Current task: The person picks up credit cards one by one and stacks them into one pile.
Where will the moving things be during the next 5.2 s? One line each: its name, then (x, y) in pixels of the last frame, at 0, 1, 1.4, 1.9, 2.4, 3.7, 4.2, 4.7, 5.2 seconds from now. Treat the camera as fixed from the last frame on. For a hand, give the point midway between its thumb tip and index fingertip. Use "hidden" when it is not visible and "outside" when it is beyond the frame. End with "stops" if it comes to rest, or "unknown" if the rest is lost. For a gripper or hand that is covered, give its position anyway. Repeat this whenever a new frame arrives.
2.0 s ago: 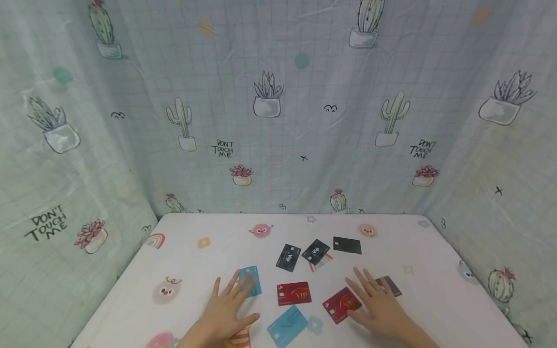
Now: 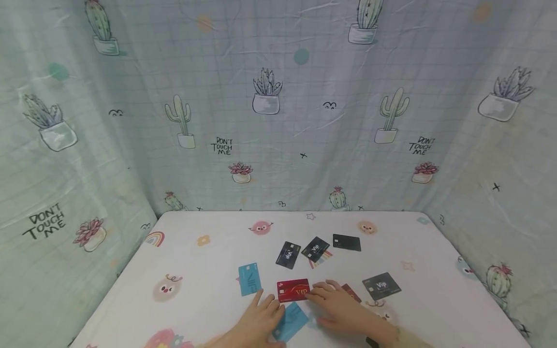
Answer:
light blue VIP card: (289, 323) (289, 323) (288, 323) (287, 323) (287, 322) (288, 323) (290, 323) (292, 321) (298, 315)
right hand: (309, 310) (292, 316) (289, 320) (288, 323) (291, 323) (293, 324) (293, 325) (294, 323) (301, 316)

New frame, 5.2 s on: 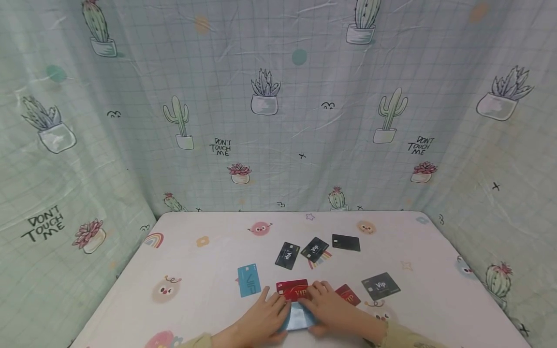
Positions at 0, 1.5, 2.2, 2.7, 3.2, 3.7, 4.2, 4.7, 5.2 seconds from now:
light blue VIP card: (298, 316) (311, 289) (319, 279) (325, 274) (331, 272) (334, 272) (334, 272) stops
left hand: (289, 320) (301, 292) (308, 280) (312, 276) (318, 275) (321, 273) (321, 275) stops
right hand: (300, 317) (319, 289) (329, 281) (336, 276) (341, 272) (343, 272) (342, 272) (340, 277) (340, 277)

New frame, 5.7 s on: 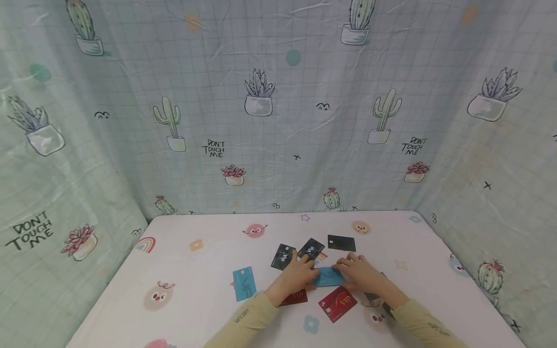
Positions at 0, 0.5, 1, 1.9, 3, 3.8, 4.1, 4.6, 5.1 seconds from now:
left hand: (317, 281) (317, 282) (317, 282) (317, 281) (311, 283) (301, 293) (297, 295) (288, 299) (283, 299)
right hand: (335, 278) (336, 278) (336, 278) (337, 277) (328, 279) (319, 284) (317, 286) (310, 290) (306, 292)

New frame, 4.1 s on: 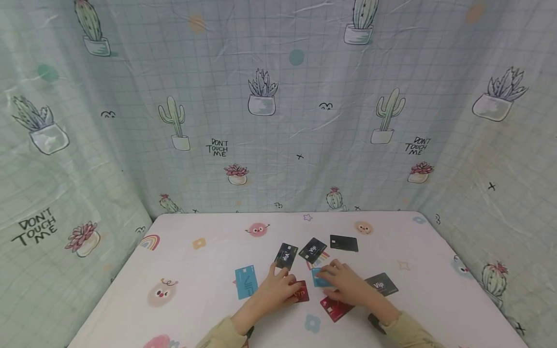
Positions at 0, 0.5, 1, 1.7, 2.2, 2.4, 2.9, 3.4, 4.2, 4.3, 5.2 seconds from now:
left hand: (298, 294) (289, 297) (284, 297) (282, 298) (282, 299) (283, 299) (284, 299) (285, 298) stops
right hand: (318, 285) (311, 289) (307, 290) (302, 293) stops

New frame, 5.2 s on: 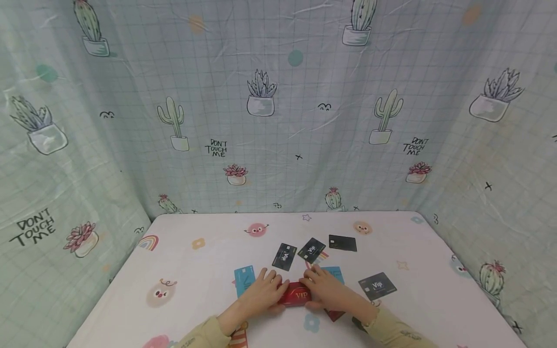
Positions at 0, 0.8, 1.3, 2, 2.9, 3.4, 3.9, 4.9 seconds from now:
red VIP card: (295, 294) (301, 292) (305, 291) (313, 288) (324, 282) (327, 277) stops
left hand: (286, 295) (290, 294) (294, 293) (301, 291) (312, 284) (316, 279) stops
right hand: (300, 295) (308, 293) (312, 292) (320, 290) (331, 284) (335, 280) stops

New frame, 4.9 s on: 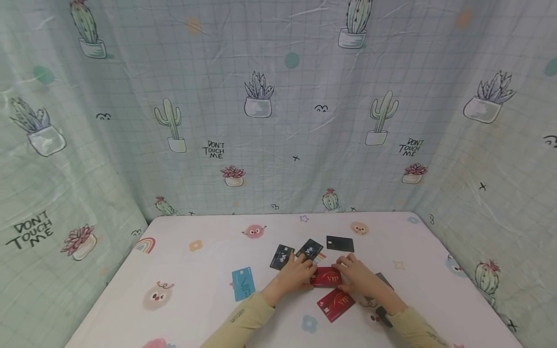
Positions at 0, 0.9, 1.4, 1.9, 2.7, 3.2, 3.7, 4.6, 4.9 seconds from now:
left hand: (314, 279) (314, 282) (314, 282) (315, 281) (315, 281) (315, 280) (315, 281) (325, 295) (329, 305)
right hand: (333, 278) (332, 279) (332, 279) (333, 279) (332, 278) (333, 277) (335, 279) (336, 283) (335, 292)

